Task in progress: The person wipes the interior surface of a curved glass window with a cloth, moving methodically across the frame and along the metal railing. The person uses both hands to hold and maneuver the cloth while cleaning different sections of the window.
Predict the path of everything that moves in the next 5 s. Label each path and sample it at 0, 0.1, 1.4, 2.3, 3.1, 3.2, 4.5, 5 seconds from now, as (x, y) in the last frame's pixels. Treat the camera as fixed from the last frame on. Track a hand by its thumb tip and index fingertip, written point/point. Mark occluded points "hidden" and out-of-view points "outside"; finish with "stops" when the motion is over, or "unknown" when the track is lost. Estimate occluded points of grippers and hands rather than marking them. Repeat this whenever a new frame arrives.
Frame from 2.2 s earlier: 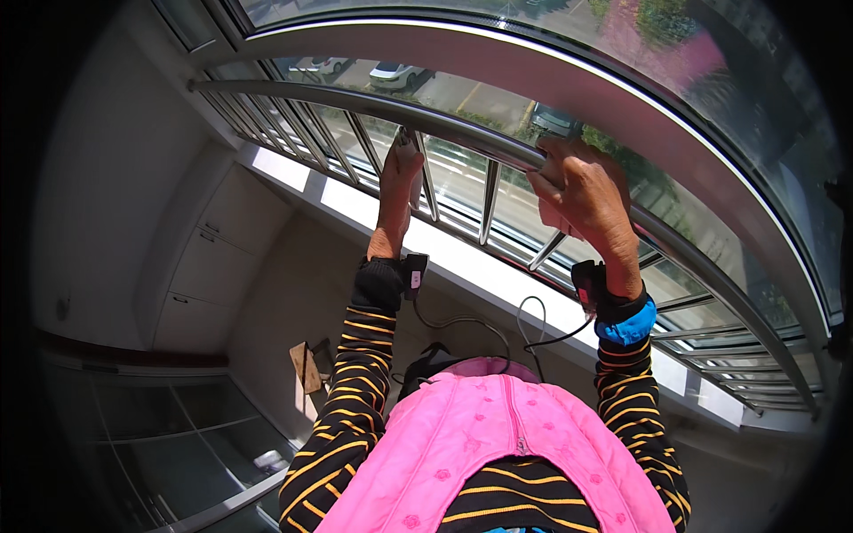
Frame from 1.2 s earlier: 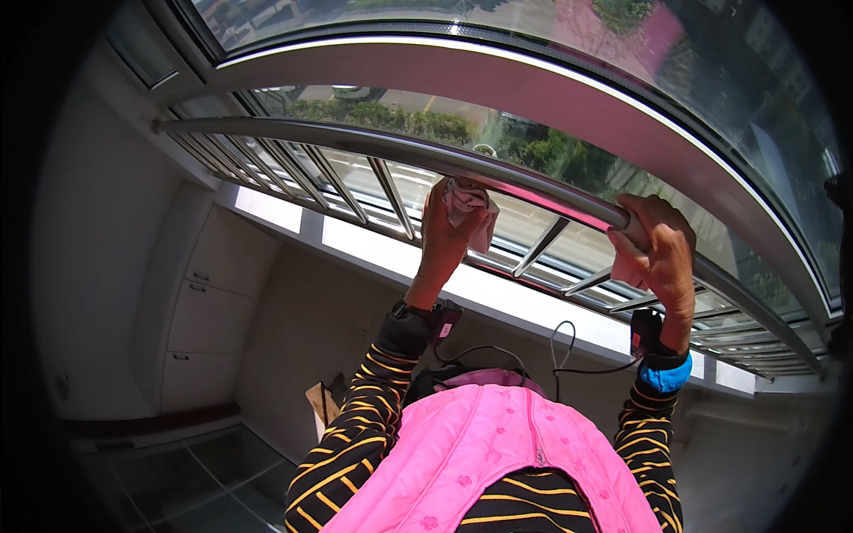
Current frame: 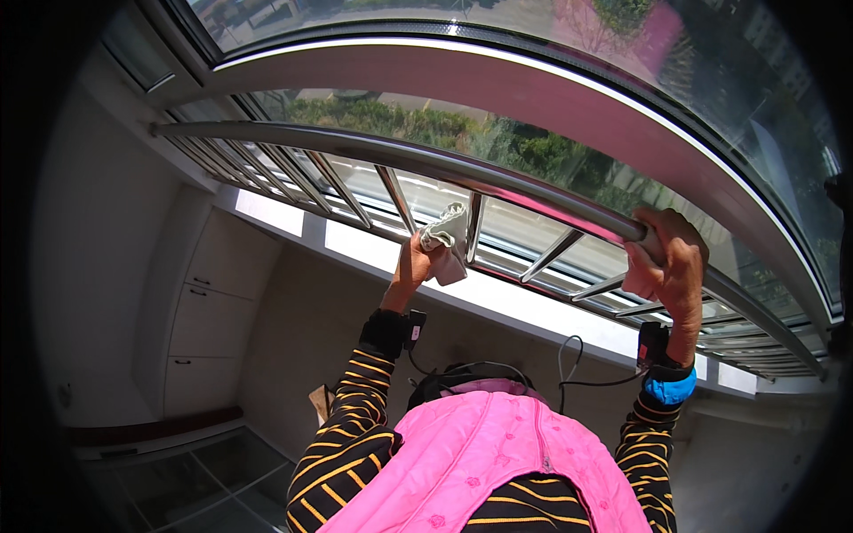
crumpled white cloth: (446, 240) (405, 232) (417, 209) (296, 215) (346, 181) (352, 189) (318, 178) (339, 181)
left hand: (447, 248)/(445, 233) (396, 233)/(390, 223) (422, 218)/(408, 205) (286, 212)/(283, 213) (335, 171)/(329, 173) (347, 186)/(347, 189) (309, 159)/(309, 165) (328, 164)/(322, 161)

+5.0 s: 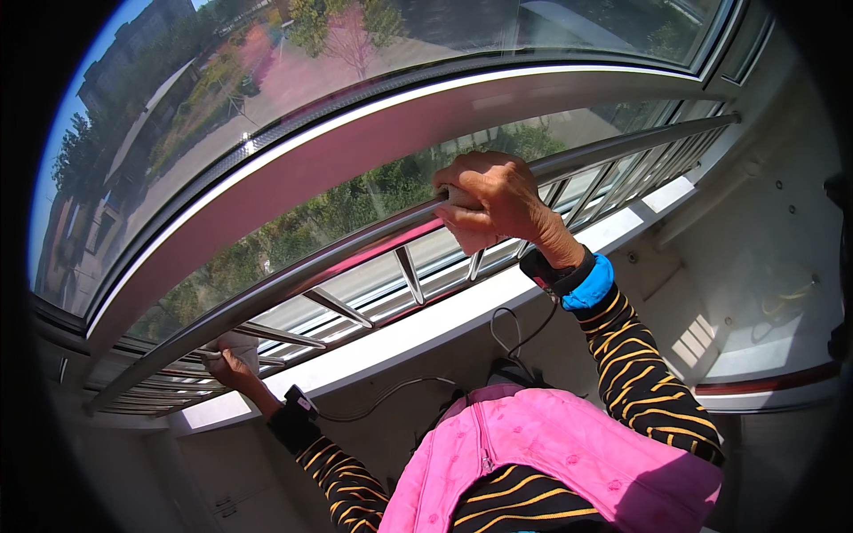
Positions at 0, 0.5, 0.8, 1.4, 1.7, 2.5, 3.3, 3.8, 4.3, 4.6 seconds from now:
crumpled white cloth: (235, 349) (238, 357) (239, 362) (237, 364) (236, 365) (248, 356) (276, 325) (268, 372) (187, 373) (192, 364)
small pale pink cloth: (468, 224) (472, 223) (475, 222) (467, 226) (444, 245) (331, 290) hidden hidden hidden hidden
left hand: (216, 343)/(211, 344) (228, 345)/(224, 345) (231, 348)/(223, 352) (231, 347)/(224, 354) (230, 348)/(226, 351) (243, 348)/(237, 352) (265, 333)/(260, 318) (259, 371)/(258, 367) (177, 376)/(175, 373) (176, 362)/(177, 348)
right hand: (438, 212)/(441, 184) (445, 212)/(452, 187) (455, 208)/(459, 185) (443, 201)/(451, 182) (415, 220)/(419, 191) (319, 288)/(322, 252) (169, 359)/(167, 339) (175, 354)/(171, 335) stops

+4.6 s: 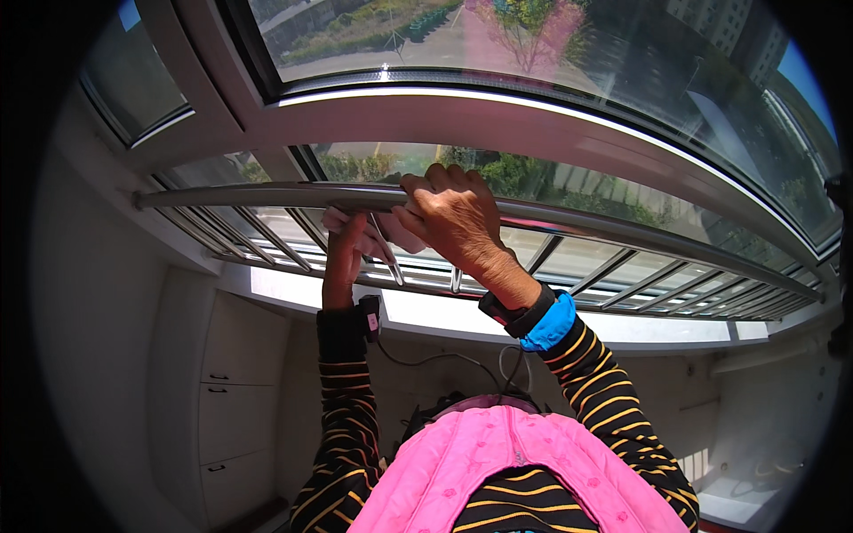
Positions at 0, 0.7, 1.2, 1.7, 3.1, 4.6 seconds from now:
crumpled white cloth: (377, 232) (403, 265) (365, 277) (290, 232) (344, 257) (263, 211)
left hand: (359, 218)/(367, 206) (409, 272)/(402, 260) (351, 278)/(346, 275) (275, 217)/(272, 216) (351, 264)/(341, 258) (255, 206)/(249, 204)

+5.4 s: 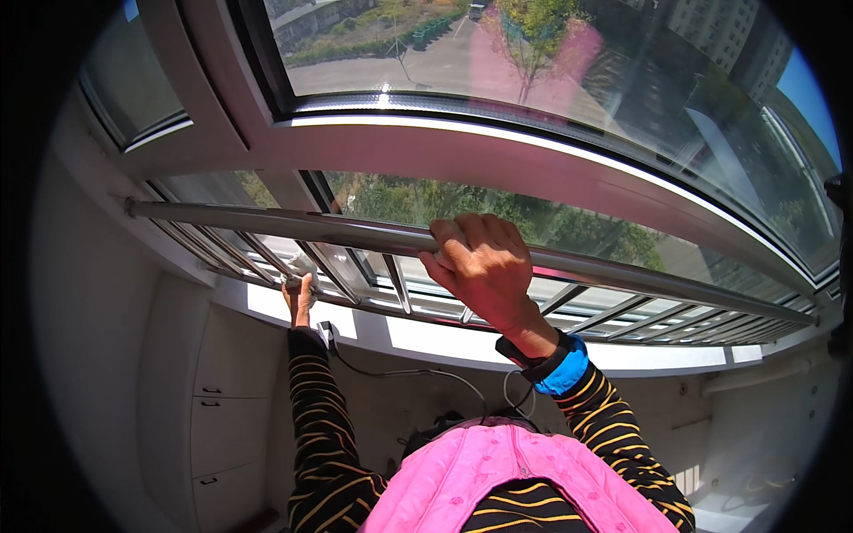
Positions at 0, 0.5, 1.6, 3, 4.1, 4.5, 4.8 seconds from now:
crumpled white cloth: (301, 272) (300, 275) (245, 245) (254, 253) (296, 245) stops
left hand: (309, 274)/(301, 271) (309, 275)/(299, 271) (248, 227)/(242, 232) (251, 229)/(243, 225) (298, 232)/(288, 224) (305, 239)/(285, 219) (295, 251)/(278, 235)
right hand: (432, 252)/(441, 230) (429, 249)/(443, 230) (420, 252)/(433, 231) (416, 259)/(424, 228) (273, 227)/(270, 197) (221, 229)/(222, 202) (209, 221)/(203, 199)

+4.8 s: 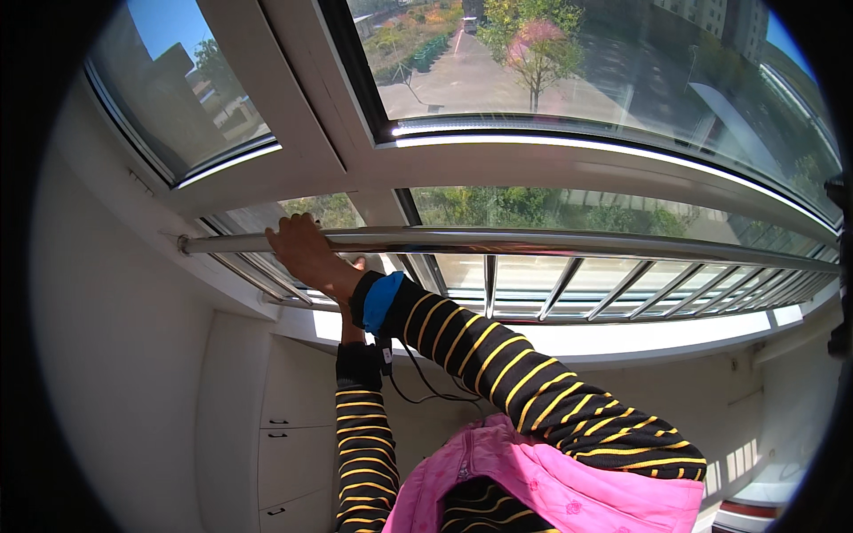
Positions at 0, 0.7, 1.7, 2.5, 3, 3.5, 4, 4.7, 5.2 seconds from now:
crumpled white cloth: (365, 268) (361, 270) (283, 275) (339, 276) (361, 291) (256, 291) (271, 257) (315, 289) (238, 293)
left hand: (365, 273)/(345, 260) (374, 298)/(357, 283) (275, 275)/(275, 287) (340, 272)/(333, 265) (361, 302)/(356, 290) (240, 297)/(242, 295) (264, 253)/(260, 270) (322, 295)/(313, 286) (225, 295)/(229, 292)
right hand: (281, 251)/(272, 230) (282, 249)/(275, 234) (310, 245)/(292, 223) stops

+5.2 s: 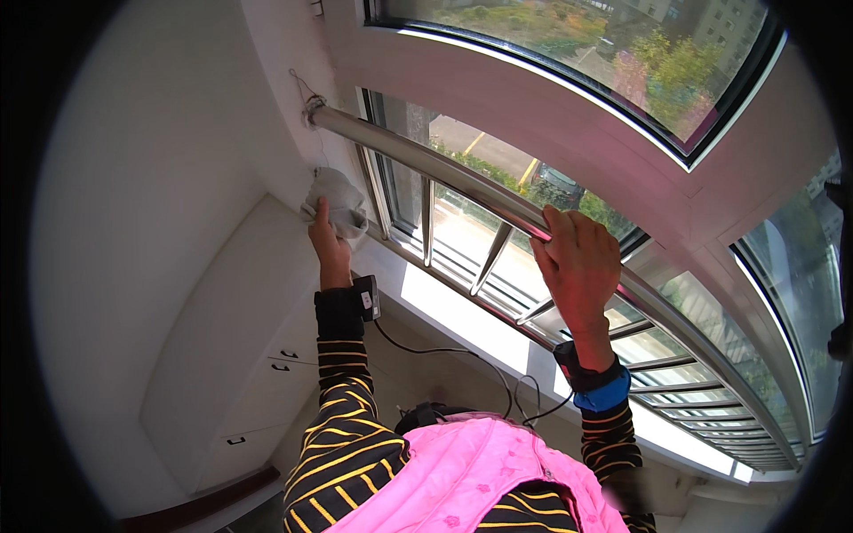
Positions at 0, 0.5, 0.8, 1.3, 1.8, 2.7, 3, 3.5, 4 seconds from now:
crumpled white cloth: (336, 204) (364, 177) (381, 205) (383, 218) (395, 254) (390, 232) (399, 232) (412, 245) (420, 287)
left hand: (321, 199)/(322, 195) (375, 165)/(359, 156) (384, 200)/(369, 193) (385, 222)/(372, 208) (395, 248)/(387, 238) (392, 233)/(387, 224) (403, 235)/(406, 228) (414, 253)/(408, 246) (416, 275)/(418, 266)
right hand: (535, 242)/(551, 211) (532, 243)/(551, 212) (533, 242)/(552, 213) (533, 238)/(552, 212) (533, 238)/(551, 210) (527, 239)/(547, 212) (529, 239)/(547, 212) (530, 239)/(550, 214) (518, 238)/(542, 212)

